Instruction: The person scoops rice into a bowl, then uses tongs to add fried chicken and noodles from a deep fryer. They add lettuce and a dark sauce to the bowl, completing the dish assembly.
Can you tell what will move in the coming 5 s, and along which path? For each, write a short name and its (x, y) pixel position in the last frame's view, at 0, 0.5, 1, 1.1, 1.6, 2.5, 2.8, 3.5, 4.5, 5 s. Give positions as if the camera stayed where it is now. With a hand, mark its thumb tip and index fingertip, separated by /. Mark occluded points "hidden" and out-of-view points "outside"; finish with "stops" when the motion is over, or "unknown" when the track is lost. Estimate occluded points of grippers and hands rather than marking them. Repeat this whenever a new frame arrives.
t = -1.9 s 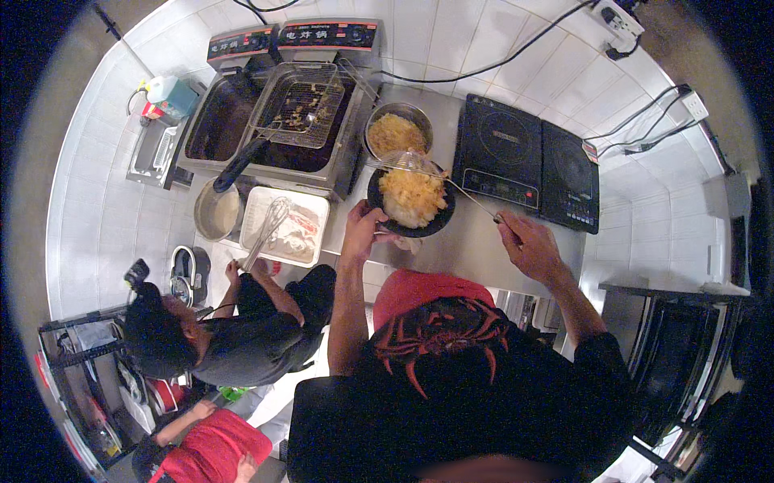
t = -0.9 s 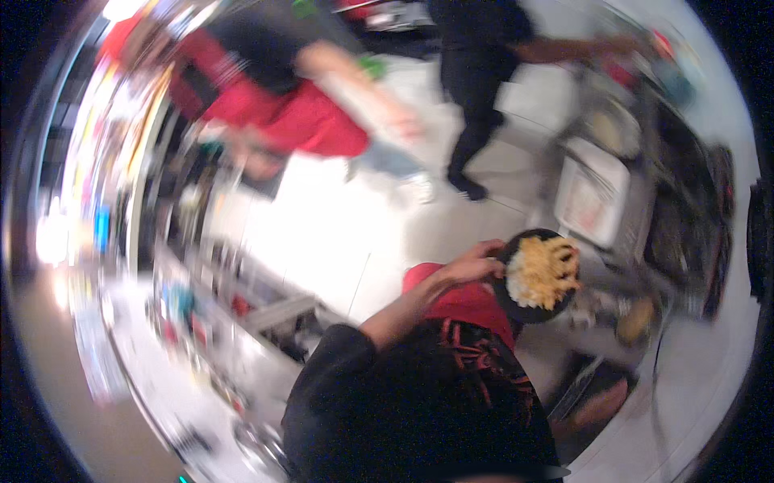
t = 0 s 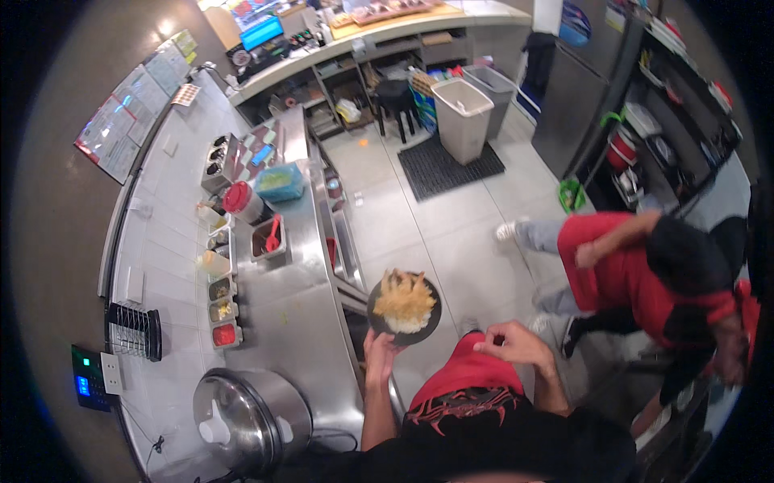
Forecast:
black bowl of rice and tempura: (404, 308) (326, 274) (292, 291) (289, 294) (297, 302) stops
left hand: (390, 338)/(386, 321) (341, 307)/(330, 301) (322, 307)/(312, 314) (320, 304)/(311, 313) (313, 296)/(323, 295) (306, 246)/(313, 251) (318, 186)/(318, 191) (328, 171)/(321, 175) (327, 180)/(326, 185) (330, 186)/(325, 190)
right hand: (480, 349)/(492, 352) (422, 205)/(412, 189) (332, 217)/(325, 212) (331, 217)/(326, 212) (260, 171)/(259, 174) (314, 163)/(308, 158) (339, 165)/(338, 161) (323, 165)/(324, 163) (337, 161)/(327, 165) (320, 167)/(313, 168)

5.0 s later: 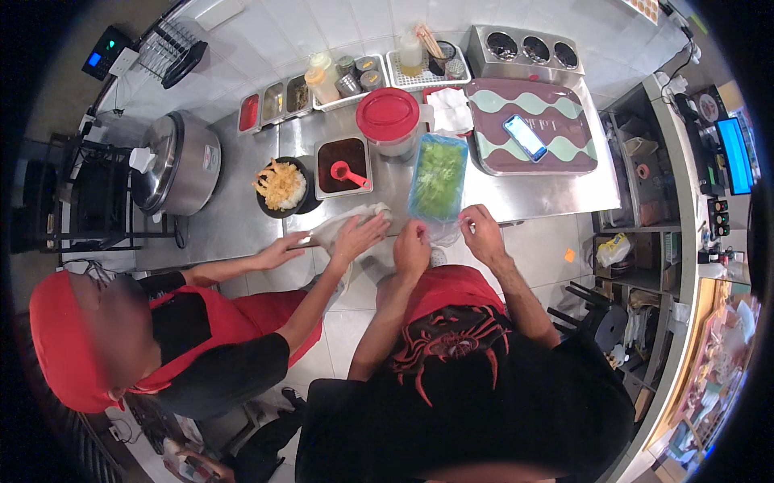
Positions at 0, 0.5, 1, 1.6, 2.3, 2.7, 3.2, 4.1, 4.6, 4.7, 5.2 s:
black bowl of rice and tempura: (283, 186) (283, 186) (283, 186) (283, 186) (283, 186) (283, 186) (283, 186) (299, 201) (327, 212) (332, 215) (340, 232)
blue lettuce container: (439, 178) (439, 178) (439, 178) (434, 182) (445, 193) stops
clear plastic wrap: (439, 196) (435, 183) (435, 191) (444, 184) (444, 184) (444, 184) (449, 180) (445, 175) stops
left hand: (429, 233)/(421, 227) (397, 190)/(392, 186) (403, 229)/(396, 214) (411, 208)/(412, 199) (404, 190)/(417, 189) (409, 182)/(395, 182) (425, 189)/(424, 183) (313, 220)/(318, 212) (343, 240)/(341, 229) (349, 243)/(345, 232) (353, 271)/(342, 261)
right hand: (462, 223)/(463, 212) (461, 207)/(461, 204) (461, 221)/(463, 214) (452, 222)/(457, 201) (456, 230)/(468, 201) (455, 226)/(471, 212) (458, 222)/(467, 211) (486, 227)/(491, 223) (494, 225)/(499, 222) (498, 222)/(502, 218) (495, 176)/(498, 169)

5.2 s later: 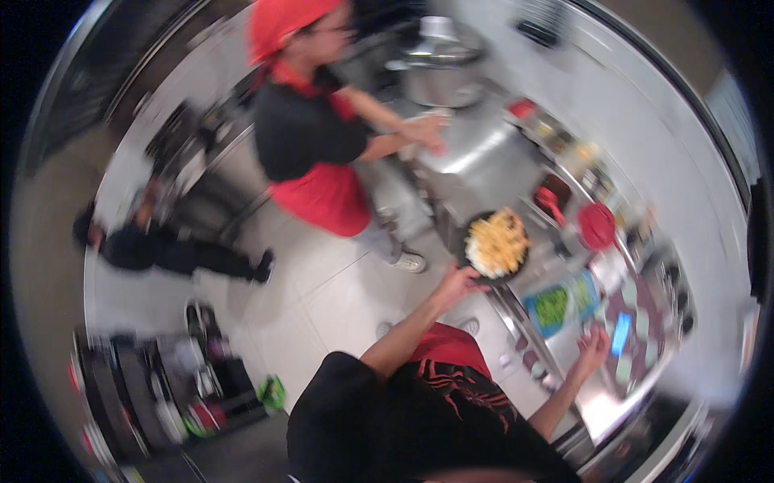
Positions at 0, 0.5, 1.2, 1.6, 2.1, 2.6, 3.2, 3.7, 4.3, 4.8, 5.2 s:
black bowl of rice and tempura: (495, 246) (270, 332) (188, 324) (176, 234) (186, 165) (178, 149) (235, 155) (313, 161) (448, 215) (522, 258) (526, 257)
metal tongs: hidden hidden hidden hidden hidden (188, 124) (268, 122) (339, 240) (460, 305) (545, 335) (546, 342)
left hand: (471, 275)/(467, 261) (324, 342)/(322, 325) (234, 348)/(242, 340) (206, 264)/(216, 257) (217, 187)/(223, 185) (210, 183)/(216, 181) (237, 167)/(248, 165) (334, 159)/(356, 164) (456, 201)/(473, 216) (487, 220)/(503, 230) (472, 232)/(488, 231)
right hand: (594, 332)/(598, 330) (410, 296)/(417, 285) (275, 291)/(282, 292) (262, 215)/(267, 215) (189, 126)/(193, 119) (192, 126)/(191, 125) (268, 134)/(268, 133) (329, 252)/(329, 253) (447, 304)/(447, 309) (538, 342)/(531, 343) (536, 345)/(534, 346)

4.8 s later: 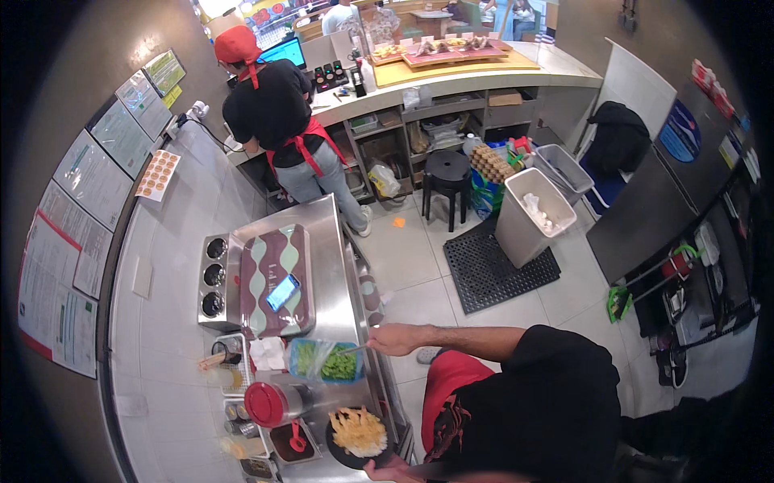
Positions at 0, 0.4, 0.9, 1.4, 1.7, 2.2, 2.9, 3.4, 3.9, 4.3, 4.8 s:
black bowl of rice and tempura: (358, 436) (361, 436) (365, 439) (362, 435) (353, 430) (349, 424) (349, 415) (351, 420) (357, 418) stops
metal tongs: (362, 347) (362, 338) (342, 358) (351, 349) (345, 346) (335, 344) (349, 407) (361, 407) (355, 413) (349, 414) (339, 367)
left hand: (368, 462)/(357, 444) (388, 461)/(372, 452) (395, 456)/(375, 449) (388, 449)/(371, 441) (371, 446)/(361, 435) (356, 445)/(351, 431) (353, 443)/(349, 422) (359, 444)/(354, 422) (359, 440)/(356, 418) (357, 443)/(353, 422) (364, 444)/(363, 428)
right hand: (371, 346)/(378, 344) (374, 341)/(376, 339) (354, 355)/(353, 351) (357, 339)/(353, 339) (354, 336)/(345, 338) (342, 333)/(334, 333) (358, 396)/(348, 398) (369, 401)/(364, 396) (350, 413)/(344, 410) (352, 406)/(345, 404) (346, 359)/(343, 356)

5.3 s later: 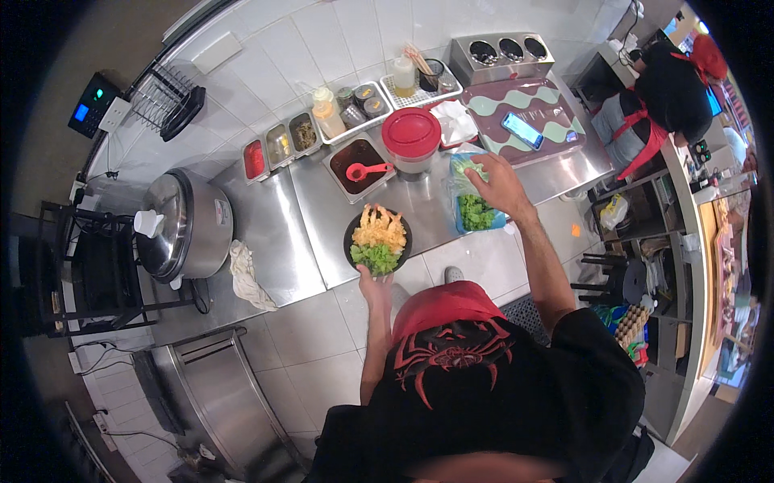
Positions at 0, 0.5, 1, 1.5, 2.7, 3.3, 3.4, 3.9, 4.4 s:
left hand: (357, 265)/(370, 259) (377, 287)/(389, 292) (391, 357)/(391, 361) (408, 349)/(409, 351) (361, 270)/(360, 263) (390, 273)/(384, 265) (393, 272)/(387, 266) (392, 321)/(383, 318) (487, 294)/(478, 292)
right hand: (471, 172)/(475, 161) (485, 150)/(488, 144) (461, 91)/(460, 90) (460, 101)/(457, 101) (387, 191)/(384, 177) (449, 278)/(454, 267) (470, 288)/(477, 279) (505, 356)/(502, 359) (530, 375)/(525, 376)

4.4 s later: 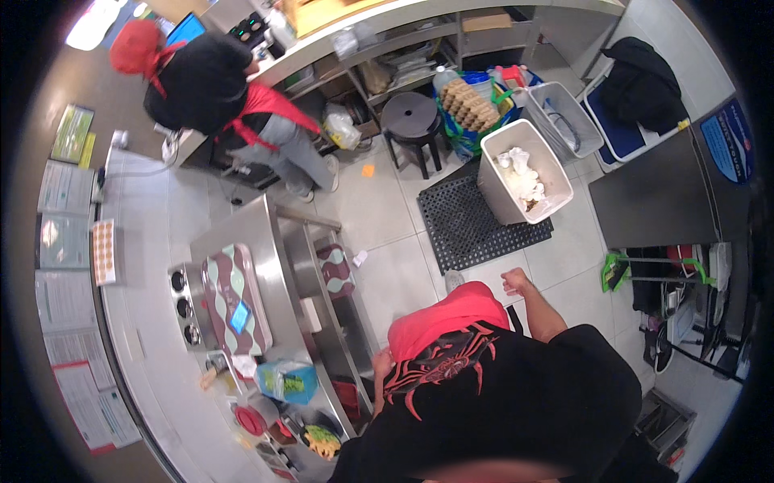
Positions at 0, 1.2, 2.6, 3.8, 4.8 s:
clear plastic bag of small cups: hidden hidden (425, 142) (403, 175) (396, 177)
left hand: (388, 345)/(390, 347) (410, 83)/(402, 78) (423, 147)/(428, 137) (406, 175)/(410, 175) (400, 174)/(402, 176)
right hand: (500, 277)/(502, 280) (412, 144)/(413, 146) (430, 143)/(425, 148) (415, 172)/(413, 178) (404, 180)/(408, 186)

